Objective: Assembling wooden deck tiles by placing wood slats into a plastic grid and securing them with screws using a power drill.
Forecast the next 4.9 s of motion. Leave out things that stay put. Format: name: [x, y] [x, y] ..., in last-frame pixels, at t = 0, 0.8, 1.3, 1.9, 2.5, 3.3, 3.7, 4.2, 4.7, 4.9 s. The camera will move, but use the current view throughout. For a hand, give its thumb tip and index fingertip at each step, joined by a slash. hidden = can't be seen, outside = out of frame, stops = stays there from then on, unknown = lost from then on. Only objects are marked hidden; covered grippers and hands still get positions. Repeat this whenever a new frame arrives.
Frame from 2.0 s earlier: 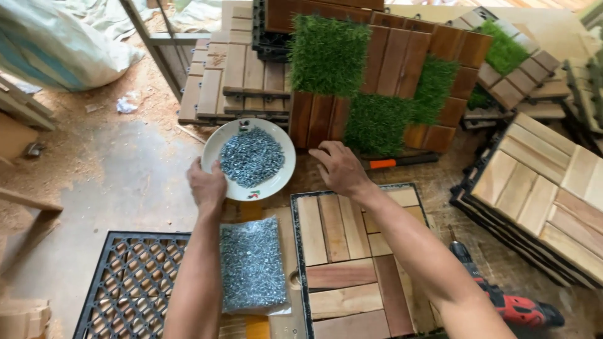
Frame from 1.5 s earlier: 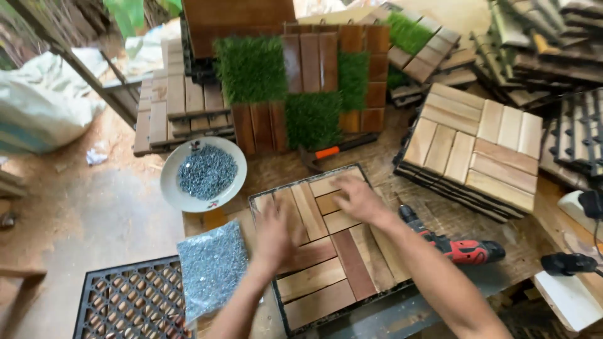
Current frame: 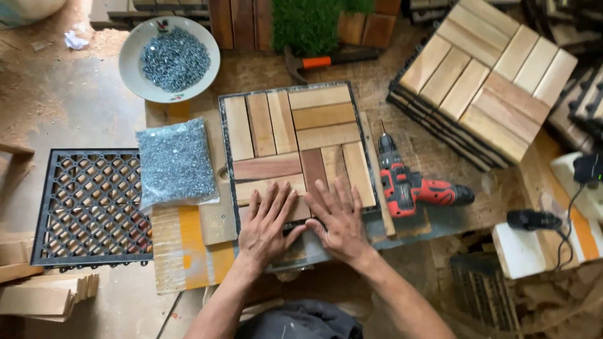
black plastic grid: [97, 205] [97, 205] [97, 205] [97, 205] [119, 199] [21, 178] [148, 169] [254, 183] [288, 162] [292, 160]
left hand: [310, 225]/[297, 190] [310, 222]/[296, 193] [323, 209]/[288, 170] [313, 196]/[285, 163] [136, 277]/[131, 276] [69, 285]/[99, 266] [105, 265]/[89, 256] [193, 224]/[200, 203] [233, 151]/[207, 143] [253, 194]/[215, 162]
right hand: [304, 223]/[303, 194] [334, 143]/[346, 130] [325, 148]/[342, 131] [304, 149]/[322, 122] [143, 279]/[124, 266] [42, 265]/outside [210, 222]/[195, 199] [382, 207]/[359, 191] [366, 216]/[373, 195] [352, 223]/[364, 197]

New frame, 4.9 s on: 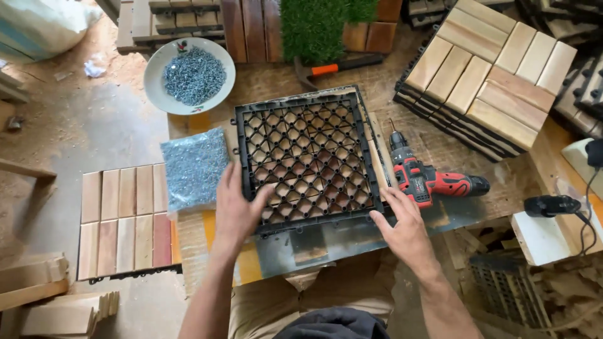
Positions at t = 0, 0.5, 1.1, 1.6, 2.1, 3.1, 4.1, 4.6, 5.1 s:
left hand: [276, 189]/[240, 161] [289, 232]/[259, 194] [298, 232]/[269, 200] [300, 232]/[270, 202] [308, 221]/[272, 194] [326, 187]/[297, 156] [317, 127]/[291, 102] [310, 97]/[295, 90] [306, 86]/[300, 96]
right hand: [371, 214]/[381, 188] [383, 215]/[385, 190] [385, 208]/[384, 192] [390, 205]/[387, 198] [390, 202]/[386, 193] [324, 168]/[329, 143] [336, 101]/[345, 86] [338, 90]/[339, 88] [335, 88]/[339, 89]

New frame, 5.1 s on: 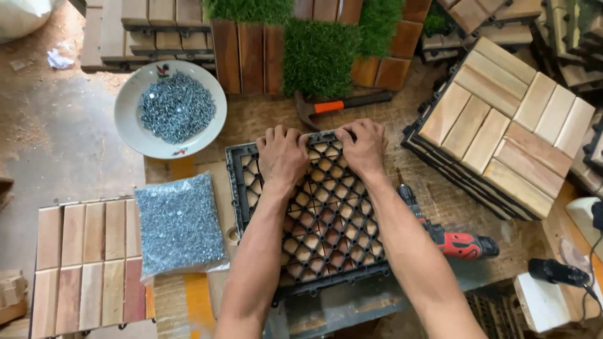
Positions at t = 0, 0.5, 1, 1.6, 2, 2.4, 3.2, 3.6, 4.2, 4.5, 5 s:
red and black cordless drill: [445, 239] [445, 239] [445, 239] [445, 239] [445, 239] [445, 239] [445, 239] [425, 247] [402, 227] [314, 215] [264, 214]
left hand: [306, 132]/[298, 140] [307, 139]/[294, 144] [289, 175]/[256, 146] [297, 181]/[256, 149] [310, 238]/[268, 201] [313, 243]/[267, 207] [271, 227]/[253, 204] [185, 139]/[167, 125] [198, 129]/[181, 114] [198, 129]/[175, 110] [192, 122]/[185, 114]
right hand: [337, 132]/[342, 133] [340, 125]/[361, 96] [329, 139]/[351, 109] [323, 230]/[336, 192] [323, 229]/[335, 192] [329, 216]/[343, 176] [398, 221]/[385, 194] [448, 265]/[422, 217] [404, 248]/[400, 200] [338, 226]/[306, 187] [294, 210]/[253, 185]

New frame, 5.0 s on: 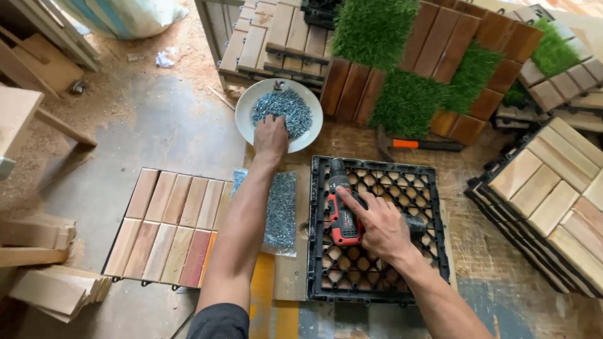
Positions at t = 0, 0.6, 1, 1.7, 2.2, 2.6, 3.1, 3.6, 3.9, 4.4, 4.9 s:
white bowl of screws: [279, 115] [279, 115] [279, 115] [270, 134] [267, 140] stops
red and black cordless drill: [351, 215] [351, 216] [351, 215] [352, 214] [352, 214] [356, 210] [425, 269] [429, 288] [425, 293] [431, 209] [375, 170]
small silver screw: hidden hidden hidden hidden hidden hidden hidden [336, 201] [340, 211] [335, 178] hidden
left hand: [284, 130]/[281, 122] [285, 108]/[279, 106] [286, 123]/[290, 117] [255, 168]/[256, 170] [274, 157]/[268, 139] [270, 137]/[272, 132] [296, 169]/[298, 163] [329, 198]/[335, 201] [333, 203]/[338, 207] [350, 199]/[320, 165] [350, 202]/[314, 163]
right hand: [366, 223]/[341, 190] [344, 232]/[344, 191] [352, 221]/[342, 189] [358, 222]/[342, 187] [360, 218]/[342, 187] [358, 219]/[349, 185] [401, 277]/[426, 230] [412, 290]/[410, 255] [404, 299]/[418, 251] [401, 198]/[407, 198] [338, 171]/[351, 163]

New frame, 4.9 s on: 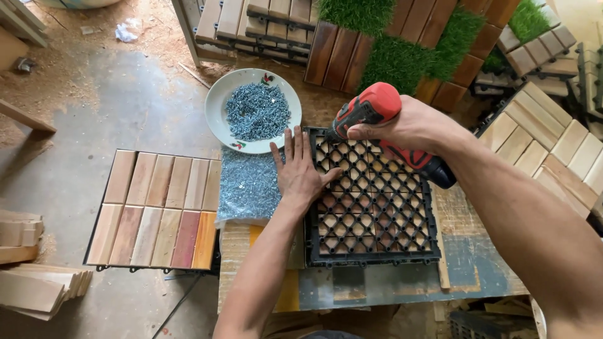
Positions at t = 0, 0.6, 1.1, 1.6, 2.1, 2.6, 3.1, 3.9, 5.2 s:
red and black cordless drill: [382, 122] [358, 109] [353, 119] [430, 134] [421, 180] [394, 183] [381, 182] [450, 208] [410, 111]
small silver screw: hidden hidden hidden hidden hidden hidden [283, 123] [347, 171] hidden
left hand: [342, 170]/[305, 132] [343, 168]/[306, 133] [341, 169]/[305, 132] [272, 121]/[269, 120] [271, 124]/[269, 123] [277, 122]/[271, 120] [285, 121]/[277, 113] [345, 167]/[343, 170] [354, 178]/[323, 146]
right hand: [338, 130]/[349, 124] [321, 127]/[329, 118] [320, 147]/[330, 124] [426, 127]/[422, 141] [430, 161]/[407, 179] [396, 165]/[375, 177] [376, 167]/[363, 177] [434, 219]/[433, 179] [377, 118]/[386, 115]

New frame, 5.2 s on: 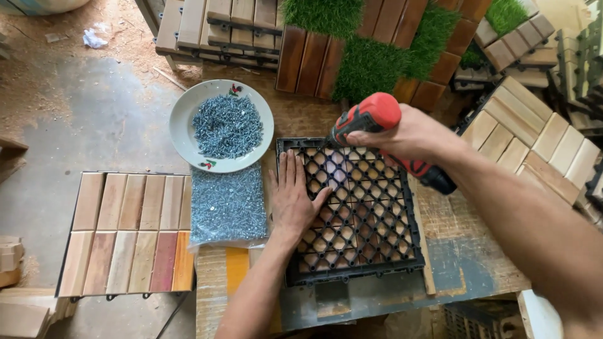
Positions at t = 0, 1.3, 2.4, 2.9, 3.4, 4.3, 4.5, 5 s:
red and black cordless drill: [379, 127] [417, 192] [438, 222] [444, 192] [410, 145] [386, 129] [417, 140] [443, 220]
small silver screw: hidden hidden [338, 168] [345, 158] [341, 152] hidden hidden hidden
left hand: [333, 189]/[299, 157] [246, 141]/[239, 139] [331, 166]/[329, 159] [338, 159]/[325, 156] [341, 175]/[321, 152] [339, 175]/[321, 156] [290, 144]/[290, 138] [250, 135]/[249, 132]
right hand: [344, 137]/[355, 131] [393, 189]/[395, 197] [422, 228]/[413, 228] [412, 198]/[412, 190] [371, 153]/[379, 138] [347, 153]/[370, 142] [387, 158]/[393, 129] [432, 213]/[421, 209]

